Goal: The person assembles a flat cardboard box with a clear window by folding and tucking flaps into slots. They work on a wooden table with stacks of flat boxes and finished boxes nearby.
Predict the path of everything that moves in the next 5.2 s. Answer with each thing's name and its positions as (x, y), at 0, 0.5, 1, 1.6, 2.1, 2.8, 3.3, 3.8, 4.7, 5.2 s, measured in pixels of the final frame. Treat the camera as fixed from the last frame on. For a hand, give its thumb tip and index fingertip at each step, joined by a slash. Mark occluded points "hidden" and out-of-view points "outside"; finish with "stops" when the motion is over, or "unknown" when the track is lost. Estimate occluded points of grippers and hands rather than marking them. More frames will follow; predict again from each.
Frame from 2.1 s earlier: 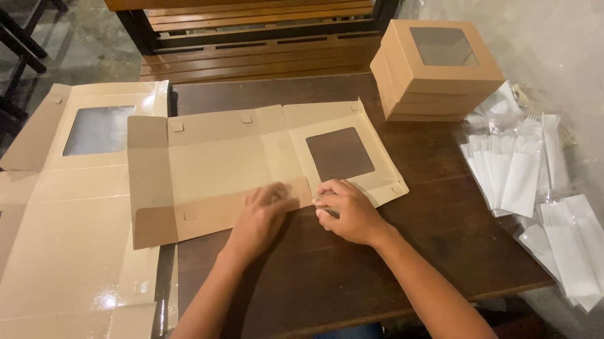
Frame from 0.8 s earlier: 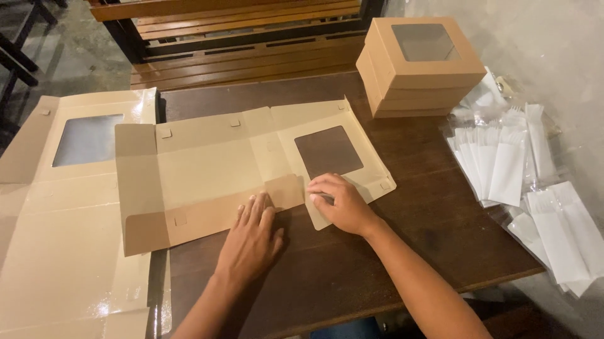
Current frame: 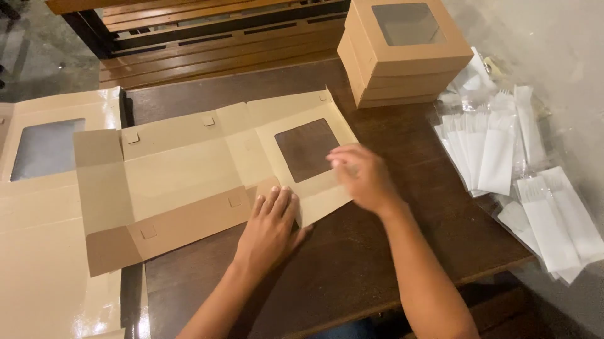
left hand: (309, 233)/(294, 195) (294, 192)/(284, 199) (292, 192)/(292, 183) (289, 190)/(294, 182) (287, 190)/(293, 182) (297, 196)/(291, 180) (297, 195)/(293, 181) (333, 210)/(345, 189) (342, 219)/(345, 187) (301, 232)/(298, 200)
right hand: (334, 165)/(327, 165) (384, 164)/(364, 160) (351, 179)/(354, 159) (310, 206)/(308, 201) (290, 220)/(289, 208) (318, 208)/(317, 200) (369, 191)/(368, 185) (378, 188)/(372, 178) stops

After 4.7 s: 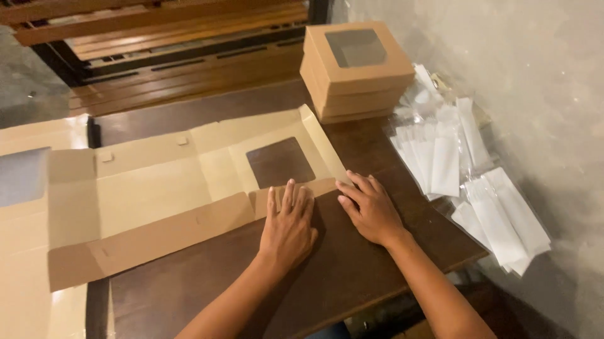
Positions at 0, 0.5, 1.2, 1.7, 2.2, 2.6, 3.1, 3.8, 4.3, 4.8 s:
unfolded cardboard box with clear window: (198, 185) (197, 187) (188, 186) (185, 190) (103, 219) (90, 220) (96, 217) (98, 215) (100, 211) (95, 217)
left hand: (309, 230)/(310, 199) (269, 245)/(266, 214) (238, 246)/(240, 216) (63, 264)/(13, 266) outside (242, 247)/(243, 229) (273, 235)/(266, 218) (298, 240)/(290, 206) (311, 252)/(314, 234) (261, 211)/(252, 214)
right hand: (339, 199)/(335, 186) (338, 199)/(335, 185) (337, 202)/(334, 187) (341, 203)/(335, 187) (279, 228)/(273, 212) (278, 231)/(273, 214) (275, 230)/(273, 215) (274, 226)/(275, 206) (278, 226)/(281, 221) (269, 212)/(274, 213)

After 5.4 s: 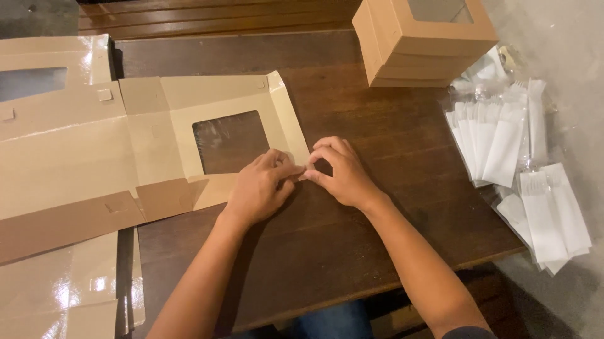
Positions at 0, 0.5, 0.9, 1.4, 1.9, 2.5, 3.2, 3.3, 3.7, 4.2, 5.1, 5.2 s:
unfolded cardboard box with clear window: (123, 155) (120, 155) (122, 156) (122, 155) (123, 153) (124, 153) (123, 153) (123, 153) (123, 153) (122, 143) (130, 119) (129, 119)
left hand: (294, 180)/(297, 176) (291, 180)/(298, 174) (296, 176)/(298, 174) (298, 176)/(297, 175) (296, 178)/(306, 179) (308, 198)/(314, 177) (308, 199)/(315, 176) (307, 198)/(314, 176) (299, 202)/(305, 180) (294, 195)/(302, 172) (290, 155)/(296, 138) (291, 155)/(296, 137)
right hand: (306, 176)/(310, 164) (298, 184)/(316, 159) (302, 184)/(315, 159) (310, 180)/(317, 159) (316, 178)/(312, 158) (322, 173)/(308, 162) (320, 170)/(309, 161) (320, 170)/(308, 162) (318, 170)/(308, 162) (310, 179)/(306, 155) (303, 161)/(297, 146) (303, 160)/(295, 145)

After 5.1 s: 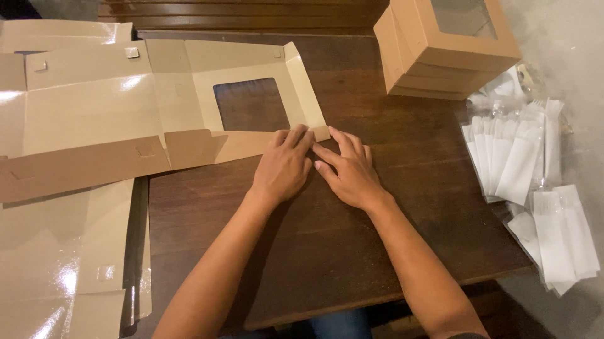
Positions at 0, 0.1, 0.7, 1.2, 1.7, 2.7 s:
right hand: (317, 164)/(311, 148) (317, 163)/(309, 147) (328, 154)/(323, 144) (322, 157)/(317, 145) (328, 155)/(322, 146) (327, 154)/(320, 145)

